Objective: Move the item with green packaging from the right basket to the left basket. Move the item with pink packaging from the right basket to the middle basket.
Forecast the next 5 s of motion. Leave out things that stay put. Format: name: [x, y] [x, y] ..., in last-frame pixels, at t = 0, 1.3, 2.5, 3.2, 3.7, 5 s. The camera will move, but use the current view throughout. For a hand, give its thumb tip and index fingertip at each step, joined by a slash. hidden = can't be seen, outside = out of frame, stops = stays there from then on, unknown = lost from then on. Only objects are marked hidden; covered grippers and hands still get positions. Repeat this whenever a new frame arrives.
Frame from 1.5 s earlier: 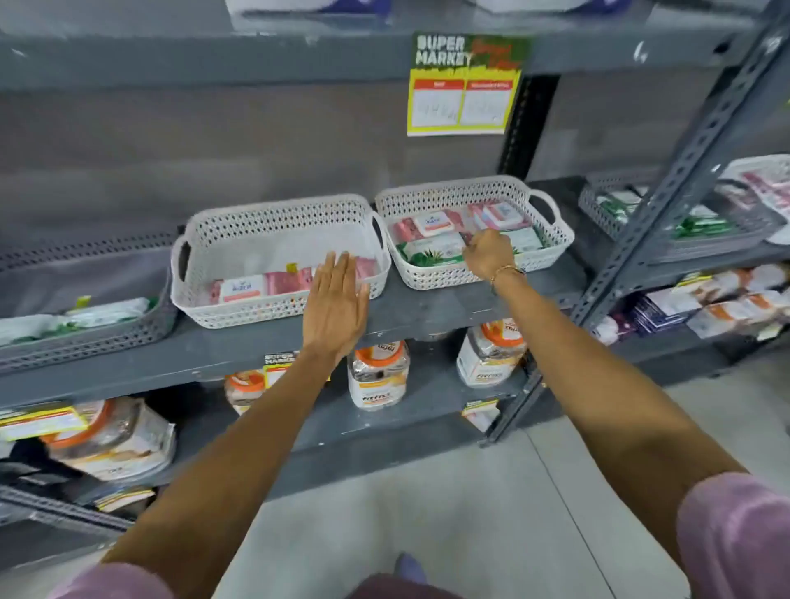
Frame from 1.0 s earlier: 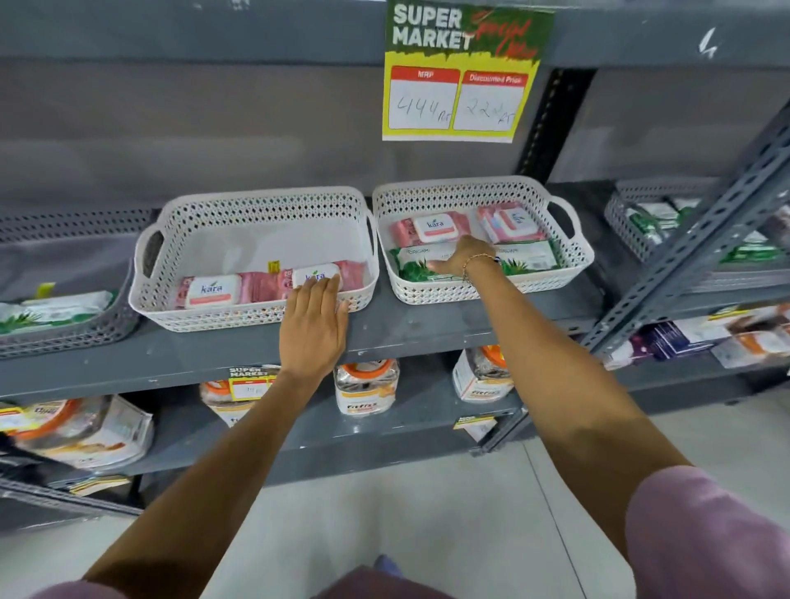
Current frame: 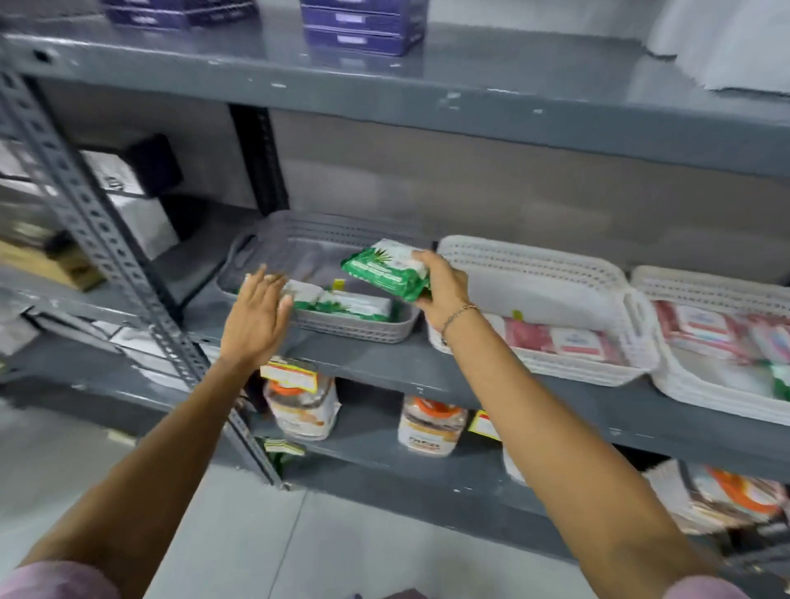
green wet wipes pack: [388, 268] [297, 267] stops
green wet wipes pack: [780, 380] [760, 375] [508, 280] [368, 284] stops
pink Kara wipes pack: [700, 327] [700, 327] [700, 327] [700, 327] [700, 327] [645, 281]
left hand: [286, 299]/[282, 291] [614, 367]/[592, 352] [426, 314]/[411, 300] [333, 314]/[330, 316] [512, 334]/[506, 325] [514, 345]/[506, 338]
right hand: [400, 258]/[406, 264] [786, 351]/[786, 360] [553, 270]/[567, 266] [379, 281]/[381, 282] [595, 273]/[592, 274] [657, 274]/[663, 277]

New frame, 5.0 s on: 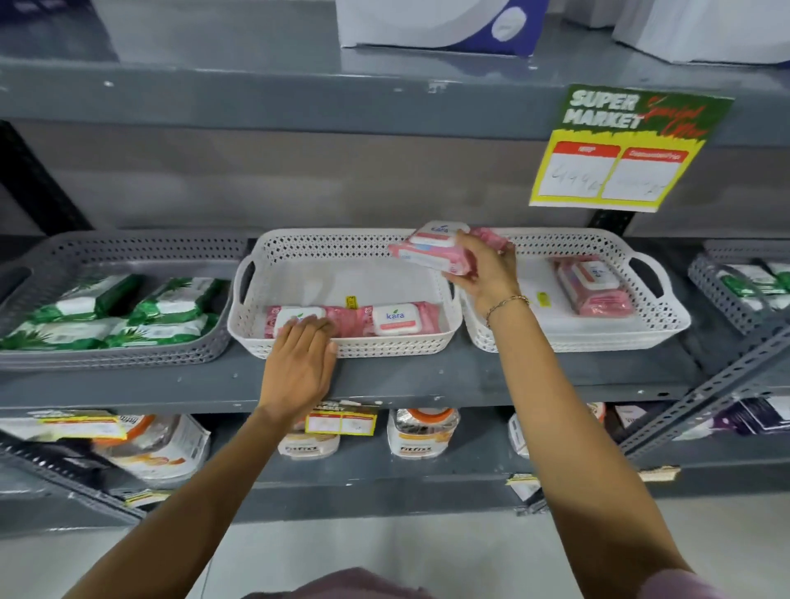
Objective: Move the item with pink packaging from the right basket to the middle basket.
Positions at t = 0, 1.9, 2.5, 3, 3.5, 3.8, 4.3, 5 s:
pink Kara wipes pack: [442, 247] [300, 287] [300, 287] [300, 287] [305, 288] [311, 283] [295, 287] [302, 286]
pink Kara wipes pack: [594, 285] [584, 275] [436, 242] [388, 283] [387, 278] [387, 278] [392, 272] [389, 269]
left hand: [324, 338]/[324, 331] [442, 333]/[426, 327] [331, 340]/[328, 334] [319, 354]/[320, 337] [286, 247]/[278, 273] [300, 252]/[296, 284] [337, 249]/[325, 251] [378, 262]/[371, 297]
right hand: [443, 239]/[456, 241] [589, 275]/[588, 291] [443, 239]/[455, 246] [399, 268]/[393, 284] [291, 289]/[287, 298] [317, 275]/[309, 285] [360, 272]/[348, 280] [419, 273]/[410, 285]

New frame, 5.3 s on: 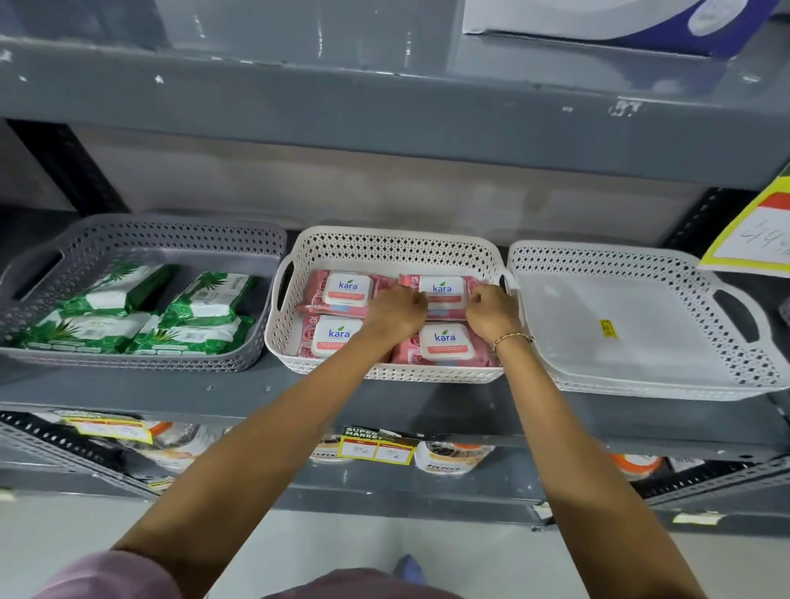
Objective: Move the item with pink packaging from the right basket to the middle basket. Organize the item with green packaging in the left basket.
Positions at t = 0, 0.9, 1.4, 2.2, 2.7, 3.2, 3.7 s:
green wet wipes pack: [121, 287] [107, 288] [121, 279] [87, 282] [87, 282] [105, 282] [102, 284]
green wet wipes pack: [209, 296] [209, 296] [209, 296] [209, 299] [206, 288] [195, 287] [208, 289]
pink Kara wipes pack: [439, 294] [412, 296] stops
left hand: [420, 289]/[411, 324] [140, 257]/[149, 268] [90, 249]/[105, 267] [207, 269]/[224, 277] [175, 255]/[181, 295] [132, 281]/[143, 252] [140, 303]/[147, 265]
right hand: [481, 299]/[475, 314] [86, 320]/[65, 318] [120, 281]/[132, 282] [140, 310]/[210, 305] [224, 273]/[211, 294] [162, 279]/[187, 254] [148, 304]/[183, 275]

